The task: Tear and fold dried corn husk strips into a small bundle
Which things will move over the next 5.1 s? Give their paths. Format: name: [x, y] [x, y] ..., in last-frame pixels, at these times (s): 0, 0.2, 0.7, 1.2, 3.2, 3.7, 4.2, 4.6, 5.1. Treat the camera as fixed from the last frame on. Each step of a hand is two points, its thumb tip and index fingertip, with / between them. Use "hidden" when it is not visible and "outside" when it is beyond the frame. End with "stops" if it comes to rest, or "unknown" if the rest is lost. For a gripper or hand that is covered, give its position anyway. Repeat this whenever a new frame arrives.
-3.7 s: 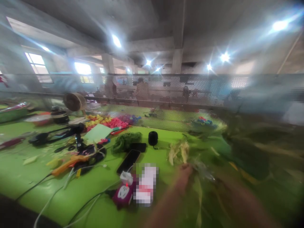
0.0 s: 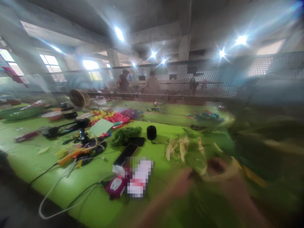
pale corn husk strip bundle: [205, 172] [208, 183] [201, 172] [195, 172] [195, 167] [191, 164] [192, 165] [196, 166] [198, 165]
left hand: [197, 178]/[200, 181] [204, 186]/[204, 191] [194, 170]/[194, 174] [192, 164]/[191, 170] [193, 170]/[194, 171] [192, 167]/[194, 168] [192, 164]/[194, 168] [193, 165]/[194, 172] [197, 167]/[197, 173]
right hand: [209, 167]/[207, 164] [204, 168]/[202, 166] [206, 170]/[203, 166] [198, 173]/[196, 172] [198, 172]/[200, 176] [192, 179]/[191, 178] [199, 172]/[198, 168] [200, 171]/[199, 173] [204, 167]/[202, 167]

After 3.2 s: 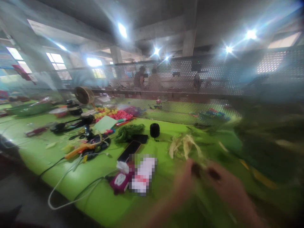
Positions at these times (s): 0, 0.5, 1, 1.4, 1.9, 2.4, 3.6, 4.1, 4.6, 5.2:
pale corn husk strip bundle: [199, 166] [196, 163] [197, 163] [201, 165] [203, 164] [206, 167] [195, 163] [191, 161] [195, 163] [199, 166]
left hand: [197, 169]/[198, 170] [196, 166]/[198, 167] [197, 163]/[199, 167] [198, 164]/[199, 171] [202, 166]/[202, 172] [202, 169]/[200, 171] [193, 161]/[187, 161] [187, 157]/[184, 158] unknown
right hand: [203, 171]/[205, 175] [197, 177]/[195, 177] [204, 171]/[203, 167] [205, 170]/[204, 172] [209, 167]/[207, 166] [210, 166]/[208, 169] [204, 171]/[201, 171] [196, 178]/[195, 181] [200, 176]/[196, 176] [206, 171]/[203, 172]

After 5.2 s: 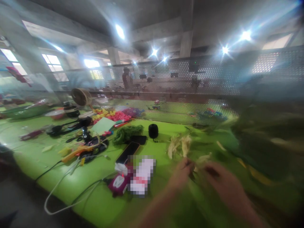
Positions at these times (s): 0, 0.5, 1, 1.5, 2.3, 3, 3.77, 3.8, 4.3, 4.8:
pale corn husk strip bundle: [198, 166] [198, 166] [194, 164] [197, 167] [200, 166] [196, 166] [196, 163] [197, 164] [203, 169] [195, 167]
left hand: [195, 165]/[195, 168] [200, 170]/[200, 169] [194, 162]/[192, 166] [195, 164]/[196, 168] [195, 167]/[196, 168] [198, 168]/[197, 169] [199, 166]/[196, 168] [200, 167]/[197, 169] [202, 171]/[201, 175] [197, 164]/[193, 162]
right hand: [204, 171]/[201, 171] [203, 169]/[202, 171] [200, 170]/[198, 172] [201, 173]/[198, 172] [209, 165]/[209, 166] [204, 171]/[201, 167] [205, 169]/[202, 167] [205, 168]/[202, 166] [205, 170]/[204, 172] unknown

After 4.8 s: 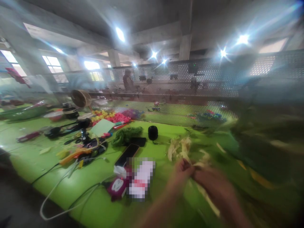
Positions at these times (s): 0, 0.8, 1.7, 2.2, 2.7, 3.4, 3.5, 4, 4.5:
pale corn husk strip bundle: [196, 170] [203, 170] [205, 171] [220, 179] [196, 165] [189, 161] [188, 160] [184, 158] [182, 159]
left hand: [197, 167]/[193, 164] [201, 171]/[204, 172] [208, 180]/[212, 186] [223, 204]/[222, 210] [196, 165]/[197, 172] [186, 156]/[187, 162] [184, 156]/[185, 160] stops

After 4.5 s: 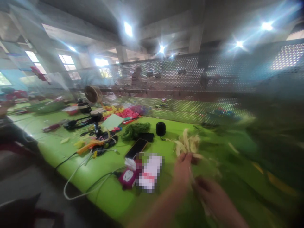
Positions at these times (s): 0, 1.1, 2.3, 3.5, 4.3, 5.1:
pale corn husk strip bundle: [191, 156] [194, 155] [212, 164] [213, 169] [208, 162] [207, 164]
left hand: [193, 152]/[195, 156] [194, 153]/[196, 157] [219, 172]/[220, 175] [206, 175]/[211, 182] [206, 165]/[207, 171] [202, 167]/[203, 174]
right hand: [192, 183]/[194, 190] [202, 184]/[191, 175] [218, 169]/[219, 171] [221, 171]/[216, 170] [213, 173]/[210, 173] [213, 169]/[208, 169]

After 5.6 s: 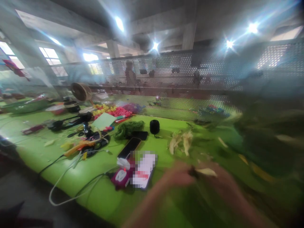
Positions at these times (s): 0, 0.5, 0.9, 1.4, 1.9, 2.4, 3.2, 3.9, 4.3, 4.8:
pale corn husk strip bundle: [199, 171] [199, 165] [200, 165] [200, 164] [200, 164] [201, 163] [201, 162] [199, 163] stops
left hand: [194, 178]/[195, 183] [201, 172]/[201, 169] [203, 170]/[198, 164] [201, 165]/[195, 161] [200, 160]/[196, 162] [205, 168]/[200, 165] [202, 167]/[198, 166] [196, 163]/[193, 163] stops
right hand: [200, 170]/[196, 171] [201, 165]/[201, 168] [203, 164]/[203, 166] [205, 163]/[205, 165] [204, 162]/[204, 165] [204, 163]/[205, 165] [203, 163]/[205, 167] [213, 168]/[212, 167] [207, 165]/[204, 169] [206, 167]/[206, 172]

